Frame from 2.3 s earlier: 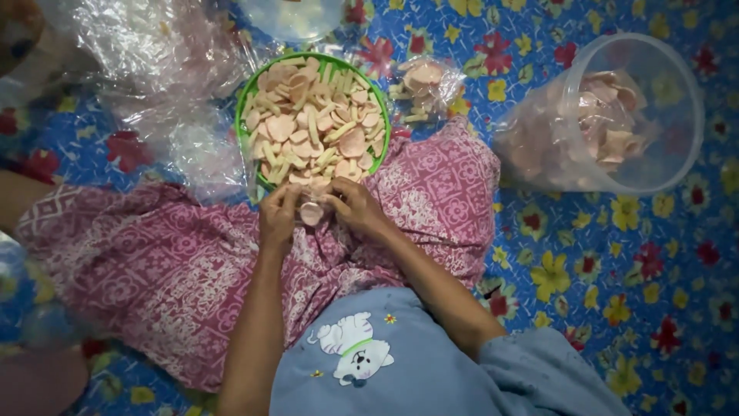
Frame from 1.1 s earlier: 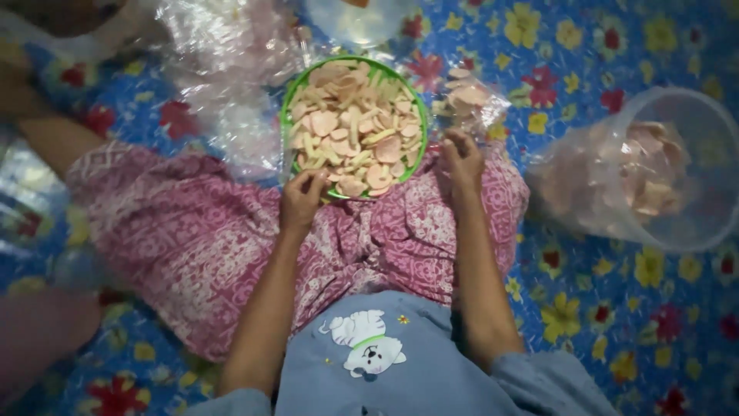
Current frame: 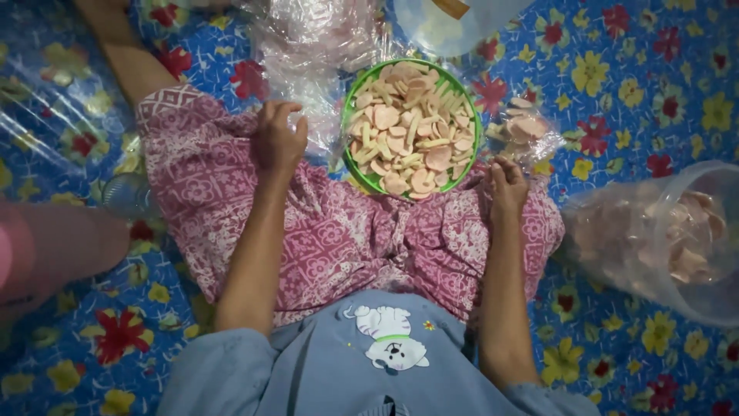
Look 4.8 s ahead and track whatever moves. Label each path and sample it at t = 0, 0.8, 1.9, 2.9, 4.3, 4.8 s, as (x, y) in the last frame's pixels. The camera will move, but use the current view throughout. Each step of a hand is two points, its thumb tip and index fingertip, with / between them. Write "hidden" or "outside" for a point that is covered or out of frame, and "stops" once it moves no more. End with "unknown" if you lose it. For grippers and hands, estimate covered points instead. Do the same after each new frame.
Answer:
small clear bag for crackers: hidden (300, 97) (391, 180) (401, 185) (394, 174) (398, 179)
left hand: (301, 122)/(299, 110) (291, 83)/(291, 83) (379, 174)/(377, 171) (399, 186)/(400, 177) (395, 171)/(394, 170) (393, 180)/(391, 178)
right hand: (497, 166)/(501, 158) (496, 157)/(499, 149) (404, 187)/(405, 182) (404, 183)/(407, 177) (404, 183)/(400, 179) (408, 190)/(400, 177)

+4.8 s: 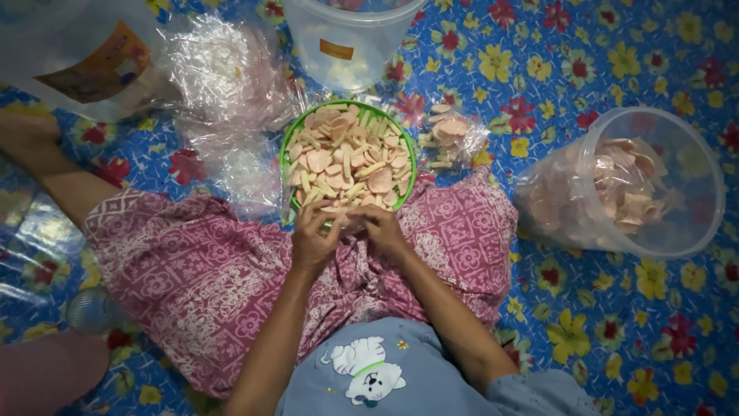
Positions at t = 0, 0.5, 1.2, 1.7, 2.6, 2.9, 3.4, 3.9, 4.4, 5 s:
left hand: (340, 222)/(337, 221) (340, 226)/(335, 213) (344, 224)/(340, 217) (336, 216)/(332, 209) (336, 215)/(331, 207) (337, 220)/(334, 212) (341, 225)/(337, 215) (345, 228)/(340, 213) (348, 228)/(343, 211) (340, 216)/(335, 200)
right hand: (356, 227)/(345, 218) (361, 226)/(352, 223) (358, 215)/(353, 205) (387, 163)/(387, 150) (376, 197)/(380, 187) (370, 209)/(373, 198) (365, 216)/(365, 207) (355, 217)/(355, 211) (349, 219)/(350, 209) (346, 211)/(348, 203)

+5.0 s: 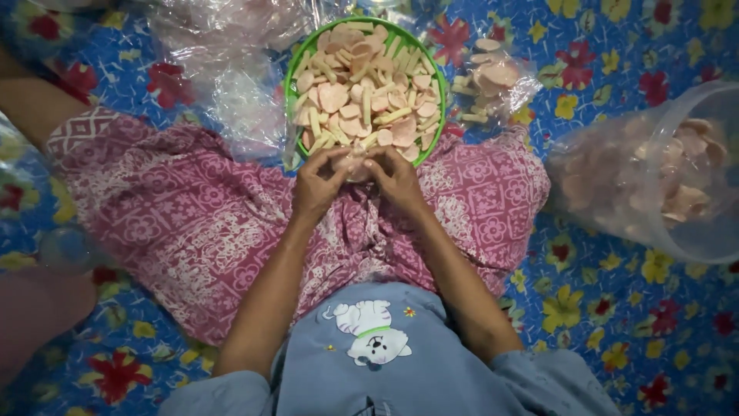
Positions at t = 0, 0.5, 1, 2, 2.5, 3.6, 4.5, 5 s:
small clear bag for crackers: (358, 169) (341, 161) (340, 161) (359, 171) (358, 174) (355, 170) (353, 174) (354, 177)
left hand: (352, 171)/(349, 152) (334, 161)/(324, 143) (332, 164)/(322, 148) (352, 177)/(348, 157) (356, 179)/(353, 160) (354, 174)/(349, 154) (357, 180)/(352, 160) (358, 187)/(355, 167)
right hand: (360, 166)/(363, 156) (352, 144)/(348, 122) (352, 133)/(352, 124) (376, 169)/(378, 159) (368, 174)/(370, 164) (360, 180)/(360, 166) (361, 182)/(361, 173) (367, 176)/(363, 171)

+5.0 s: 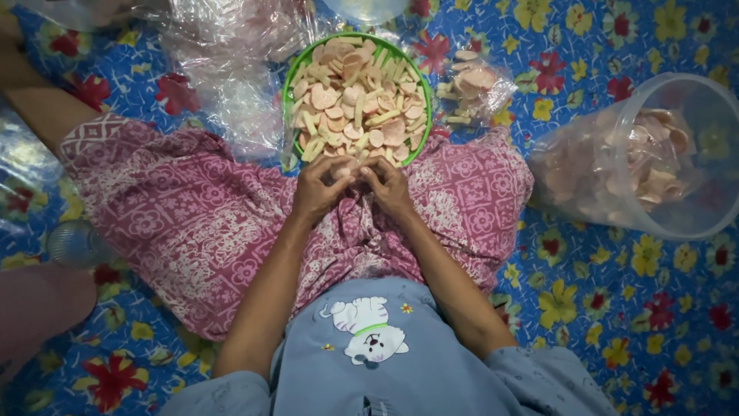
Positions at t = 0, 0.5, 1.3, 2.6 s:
small clear bag for crackers: (349, 171) (348, 170) (324, 154) (348, 172)
left hand: (353, 180)/(349, 162) (349, 174)/(346, 160) (331, 157)/(321, 142) (351, 182)/(347, 158)
right hand: (361, 170)/(357, 166) (359, 167)/(354, 161) (344, 171)/(345, 159) (356, 173)/(359, 160)

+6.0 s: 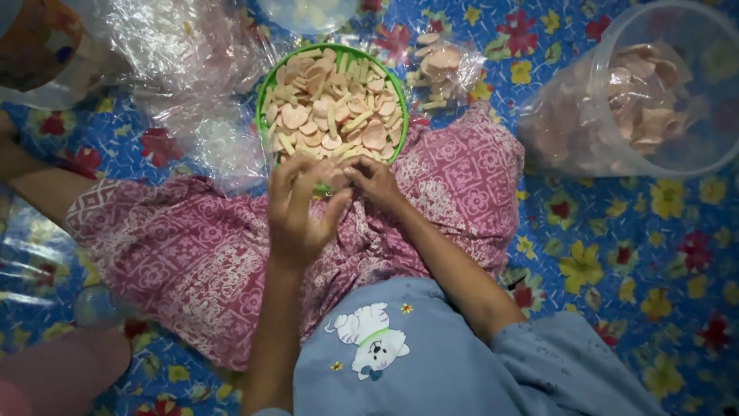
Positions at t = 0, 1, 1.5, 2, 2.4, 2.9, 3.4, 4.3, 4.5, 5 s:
small clear bag for crackers: (337, 179) (330, 193) (386, 104) (447, 63) stops
pale yellow cracker sticks: hidden (284, 178) (284, 178) (284, 178) (284, 178) (286, 186) (308, 184) (335, 183) (334, 180) (321, 145)
left hand: (346, 201)/(328, 176) (328, 182)/(323, 187) (259, 170)/(263, 167) (240, 176)/(234, 170) (273, 176)/(255, 171) (292, 197)/(278, 179) (316, 194)/(296, 180) (337, 196)/(329, 186) (339, 192)/(332, 185) (320, 175)/(301, 150)
right hand: (343, 174)/(341, 169) (337, 187)/(343, 188) (392, 105)/(388, 101) (430, 96)/(442, 78) (359, 171)/(355, 162) (354, 174)/(349, 168) (344, 180)/(341, 171) (341, 184)/(338, 179) (341, 182)/(338, 176) (339, 181)/(336, 170)

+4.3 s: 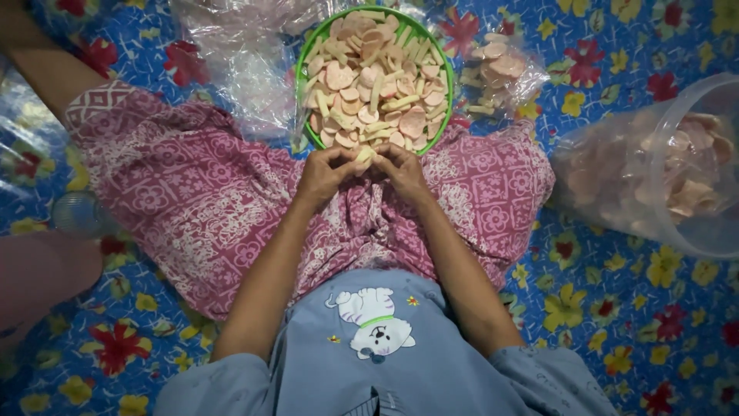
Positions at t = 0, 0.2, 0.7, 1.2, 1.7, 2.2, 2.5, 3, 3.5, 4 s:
small empty clear plastic bag: hidden hidden hidden hidden (254, 111) (288, 109) (286, 111) (290, 113) (297, 114) (312, 115)
pale yellow cracker sticks: (364, 155) (364, 152) (361, 113) (363, 109) (363, 109) (363, 109) (363, 109) (363, 109) (363, 109) hidden
left hand: (368, 168)/(362, 156) (371, 165)/(365, 156) (357, 142)/(344, 111) (300, 132)/(294, 124) (264, 122)/(260, 121) (298, 133)/(292, 129) (291, 126)/(286, 115) (288, 125)/(280, 115) (285, 118)/(277, 117) (263, 114)/(253, 101)
right hand: (374, 158)/(371, 152) (374, 155)/(371, 149) (372, 154)/(371, 142) (372, 155)/(371, 145) (353, 158)/(351, 148) (305, 110)/(310, 104) (306, 112)/(306, 112) (307, 126)/(311, 125) (305, 141)/(307, 136) (345, 138)/(352, 117)

